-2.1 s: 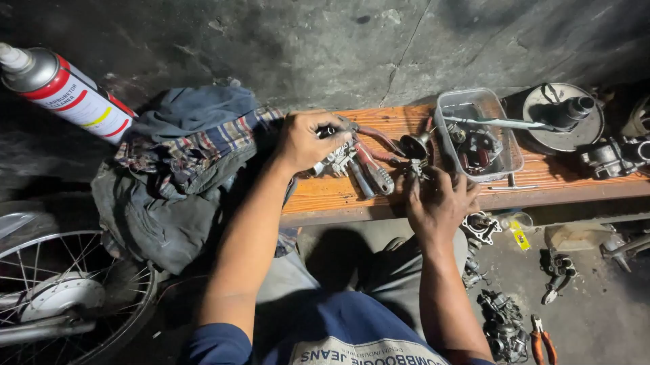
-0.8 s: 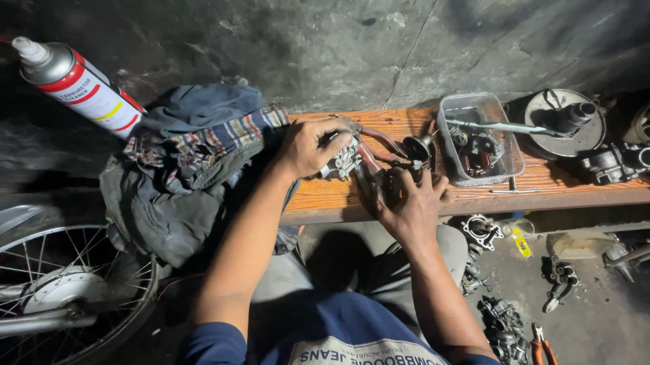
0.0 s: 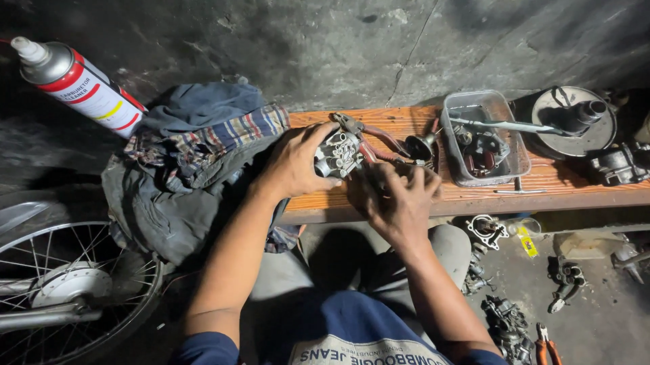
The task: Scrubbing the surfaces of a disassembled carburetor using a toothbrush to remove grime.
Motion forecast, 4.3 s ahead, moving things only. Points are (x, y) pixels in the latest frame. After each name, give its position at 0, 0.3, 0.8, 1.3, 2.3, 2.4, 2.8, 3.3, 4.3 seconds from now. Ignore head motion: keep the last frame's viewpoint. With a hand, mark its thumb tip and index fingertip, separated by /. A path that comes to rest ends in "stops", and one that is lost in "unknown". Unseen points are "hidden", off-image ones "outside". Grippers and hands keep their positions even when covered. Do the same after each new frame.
left hand: (332, 186)/(336, 128) (329, 182)/(336, 127) (327, 183)/(340, 128) (328, 185)/(340, 128) (330, 183)/(341, 130) (330, 184)/(341, 129) (329, 185)/(342, 131) (329, 182)/(344, 137) (329, 177)/(348, 138)
right hand: (371, 197)/(381, 170) (351, 196)/(350, 169) (344, 195)/(349, 171) (346, 194)/(348, 163) (343, 200)/(352, 161) (344, 202)/(352, 168) (346, 206)/(351, 171) stops

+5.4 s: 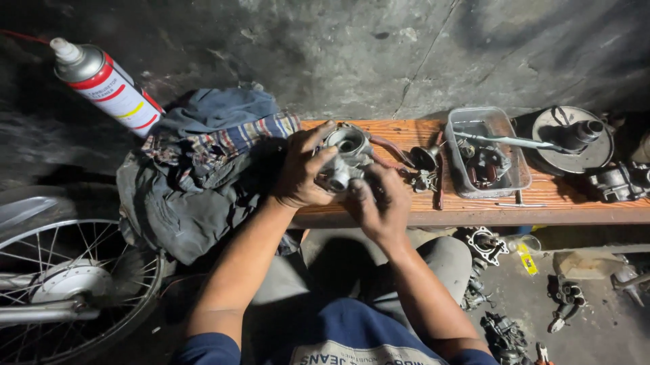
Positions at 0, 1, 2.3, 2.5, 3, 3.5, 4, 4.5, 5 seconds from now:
silver metal carburetor body: (343, 157) (342, 156) (355, 155) (359, 149) (366, 146) (369, 149) (371, 149) stops
left hand: (355, 179)/(341, 149) (354, 188)/(331, 127) (339, 167)/(338, 112) (339, 167)/(323, 131) (345, 162)/(340, 138) (343, 167)/(353, 150) (342, 168)/(352, 152) (350, 177)/(352, 138) (358, 171)/(359, 126)
right hand: (355, 182)/(362, 169) (369, 167)/(367, 161) (376, 166)/(375, 152) (385, 163)/(383, 153) (391, 159)/(387, 151) (392, 158)/(386, 152) (393, 163)/(390, 153) (400, 162)/(391, 155) (398, 157)/(389, 157)

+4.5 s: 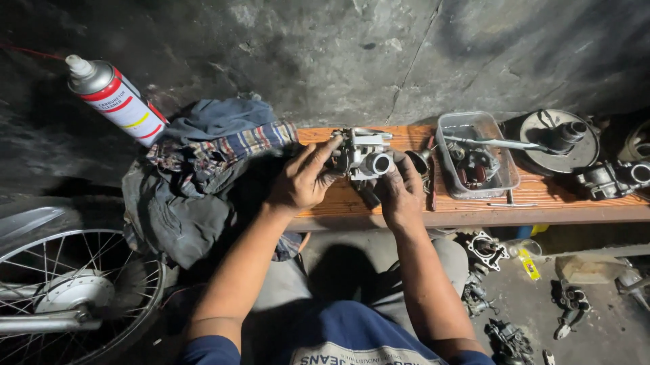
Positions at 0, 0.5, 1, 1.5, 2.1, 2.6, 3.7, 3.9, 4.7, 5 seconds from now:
silver metal carburetor body: (366, 155) (365, 156) (357, 154) (353, 159) (355, 161) (356, 160) (417, 149) (428, 148) (408, 125) (405, 124)
left hand: (342, 176)/(344, 140) (350, 171)/(350, 129) (344, 152)/(334, 115) (334, 147)/(326, 127) (325, 148)/(330, 134) (323, 150)/(329, 133) (426, 188)/(410, 101) (432, 183)/(428, 103) (426, 158)/(398, 97) (417, 155)/(392, 96)
right hand: (391, 164)/(383, 158) (390, 159)/(381, 159) (386, 161)/(375, 152) (376, 162)/(371, 151) (379, 158)/(372, 154) (382, 158)/(374, 157) (443, 154)/(440, 151) (455, 161)/(453, 155) (503, 176)/(506, 158) (497, 180)/(498, 159)

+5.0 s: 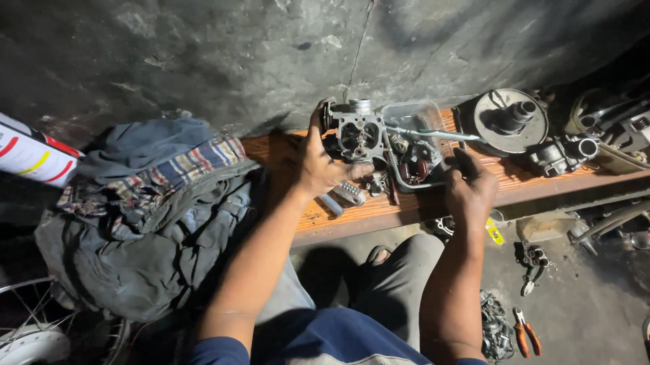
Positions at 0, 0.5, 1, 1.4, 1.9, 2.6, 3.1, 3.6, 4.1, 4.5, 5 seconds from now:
silver metal carburetor body: (354, 132) (359, 132) (361, 130) (361, 128) (364, 125) (381, 104) (384, 106) (385, 108) (387, 111) stops
white and green toothbrush: (435, 134) (435, 134) (435, 134) (434, 135) (434, 137) (450, 146) (445, 139) (437, 141) (439, 142) (439, 148) (431, 154)
left hand: (372, 164)/(336, 102) (369, 165)/(335, 108) (381, 165)/(342, 103) (373, 162)/(336, 110) (378, 155)/(337, 92) (391, 135)/(364, 61) (399, 142)/(361, 68) (388, 140)/(377, 75) (384, 140)/(372, 75) (382, 142)/(374, 81) (382, 143)/(383, 83)
right hand: (456, 172)/(455, 150) (451, 175)/(452, 152) (448, 173)/(448, 152) (440, 133)/(451, 135) (432, 146)/(437, 133) (450, 151)/(462, 150) (458, 142)/(457, 147) (447, 146)/(453, 162) (446, 146)/(458, 149) (454, 154)/(461, 159) (441, 161)/(447, 167)

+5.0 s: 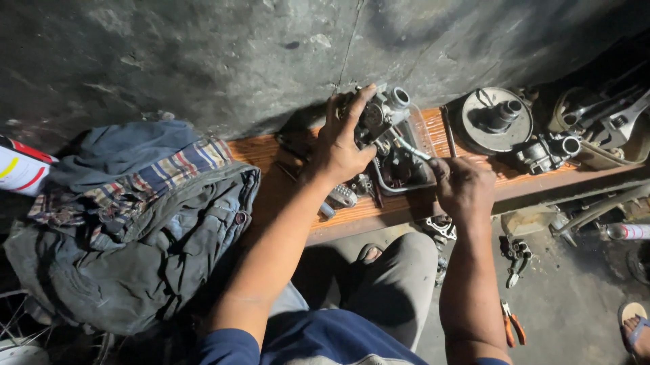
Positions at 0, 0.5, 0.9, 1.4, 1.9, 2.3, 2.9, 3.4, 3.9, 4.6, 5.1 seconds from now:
silver metal carburetor body: (380, 116) (384, 117) (382, 118) (375, 113) (373, 114) (366, 113) (363, 114) (363, 113) (360, 111) (364, 113) (370, 117)
white and green toothbrush: (422, 155) (433, 152) (433, 153) (426, 149) (431, 144) (419, 132) (407, 126) (422, 132) (429, 127) (423, 124) (405, 127)
left hand: (373, 144)/(373, 84) (376, 146)/(378, 90) (372, 144)/(370, 86) (368, 139)/(361, 84) (378, 145)/(352, 75) (375, 142)/(341, 74) (375, 142)/(340, 78) (377, 144)/(339, 78) (375, 141)/(329, 78) (377, 144)/(341, 81) (390, 148)/(353, 84)
right hand: (431, 161)/(437, 166) (442, 157)/(450, 157) (449, 161)/(456, 158) (437, 154)/(439, 152) (445, 149)/(447, 165) (433, 135)/(436, 134) (415, 130)/(428, 132) (429, 130)/(434, 133) (436, 123)/(441, 132) (431, 119)/(435, 127) (409, 122)/(422, 123)

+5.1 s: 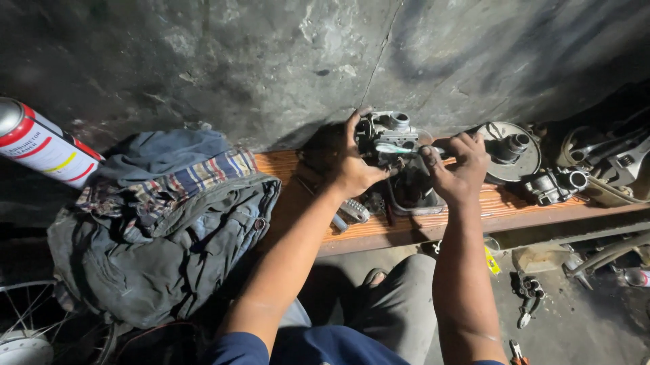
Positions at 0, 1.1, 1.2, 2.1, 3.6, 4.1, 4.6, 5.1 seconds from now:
silver metal carburetor body: (387, 139) (383, 134) (383, 135) (381, 132) (381, 129) (378, 126) (374, 126) (371, 124)
white and green toothbrush: (418, 151) (431, 146) (438, 149) (438, 148) (440, 165) (444, 169) (418, 165) (428, 167)
left hand: (404, 168)/(373, 109) (393, 166)/(359, 106) (393, 164)/(359, 105) (392, 162)/(358, 102) (392, 157)/(353, 103) (393, 154)/(346, 101) (398, 154)/(346, 98) (398, 153)/(341, 102)
right hand: (423, 147)/(435, 148) (436, 142)/(444, 144) (444, 144)/(450, 149) (443, 144)/(450, 149) (445, 160)/(449, 165) (448, 165)/(449, 171) (427, 163)/(431, 170) (439, 166)/(440, 175)

